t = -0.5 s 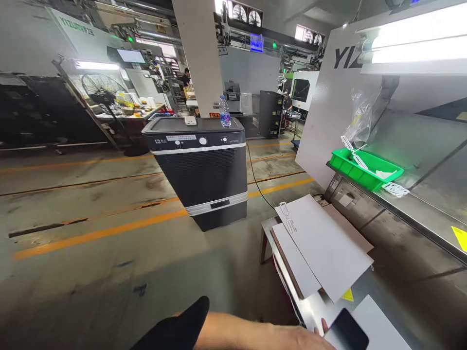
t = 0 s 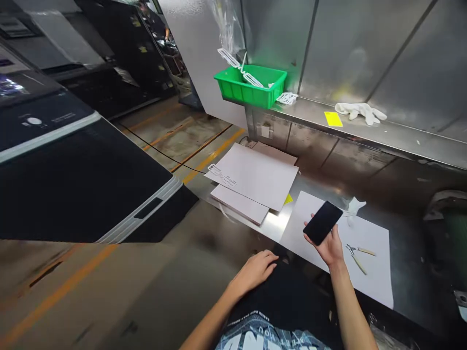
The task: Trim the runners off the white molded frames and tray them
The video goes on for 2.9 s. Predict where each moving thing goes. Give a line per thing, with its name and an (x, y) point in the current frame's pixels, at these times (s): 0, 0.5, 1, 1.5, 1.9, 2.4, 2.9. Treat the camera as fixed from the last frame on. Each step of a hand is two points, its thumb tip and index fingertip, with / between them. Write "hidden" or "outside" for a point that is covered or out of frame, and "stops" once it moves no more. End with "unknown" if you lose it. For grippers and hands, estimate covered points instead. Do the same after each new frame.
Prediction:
black smartphone: (323, 223) (323, 225) (316, 229) (314, 228) (307, 228) (304, 229) (302, 231)
left hand: (275, 265)/(280, 259) (280, 262)/(286, 257) (307, 222)/(313, 203) (298, 219)/(302, 214) (296, 223)/(298, 216) (299, 231)/(295, 216) (294, 225)/(293, 218)
right hand: (336, 219)/(319, 213) (343, 225)/(319, 215) (333, 229)/(310, 222) (315, 239)/(315, 218) (306, 243)/(310, 216) (304, 248)/(303, 222) (302, 252)/(303, 221)

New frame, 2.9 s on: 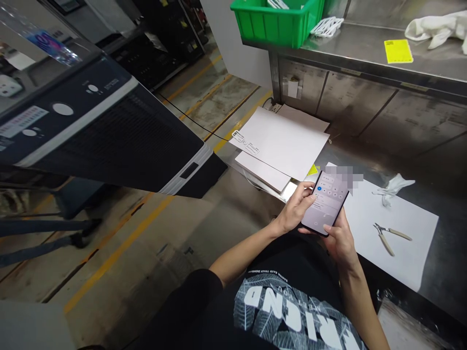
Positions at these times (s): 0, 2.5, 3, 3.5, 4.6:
black smartphone: (325, 202) (363, 217) (379, 216) (386, 210) (321, 214)
right hand: (322, 222)/(328, 193) (352, 229)/(365, 211) (401, 225)/(379, 207) (389, 221)/(381, 201) (313, 238)/(320, 207)

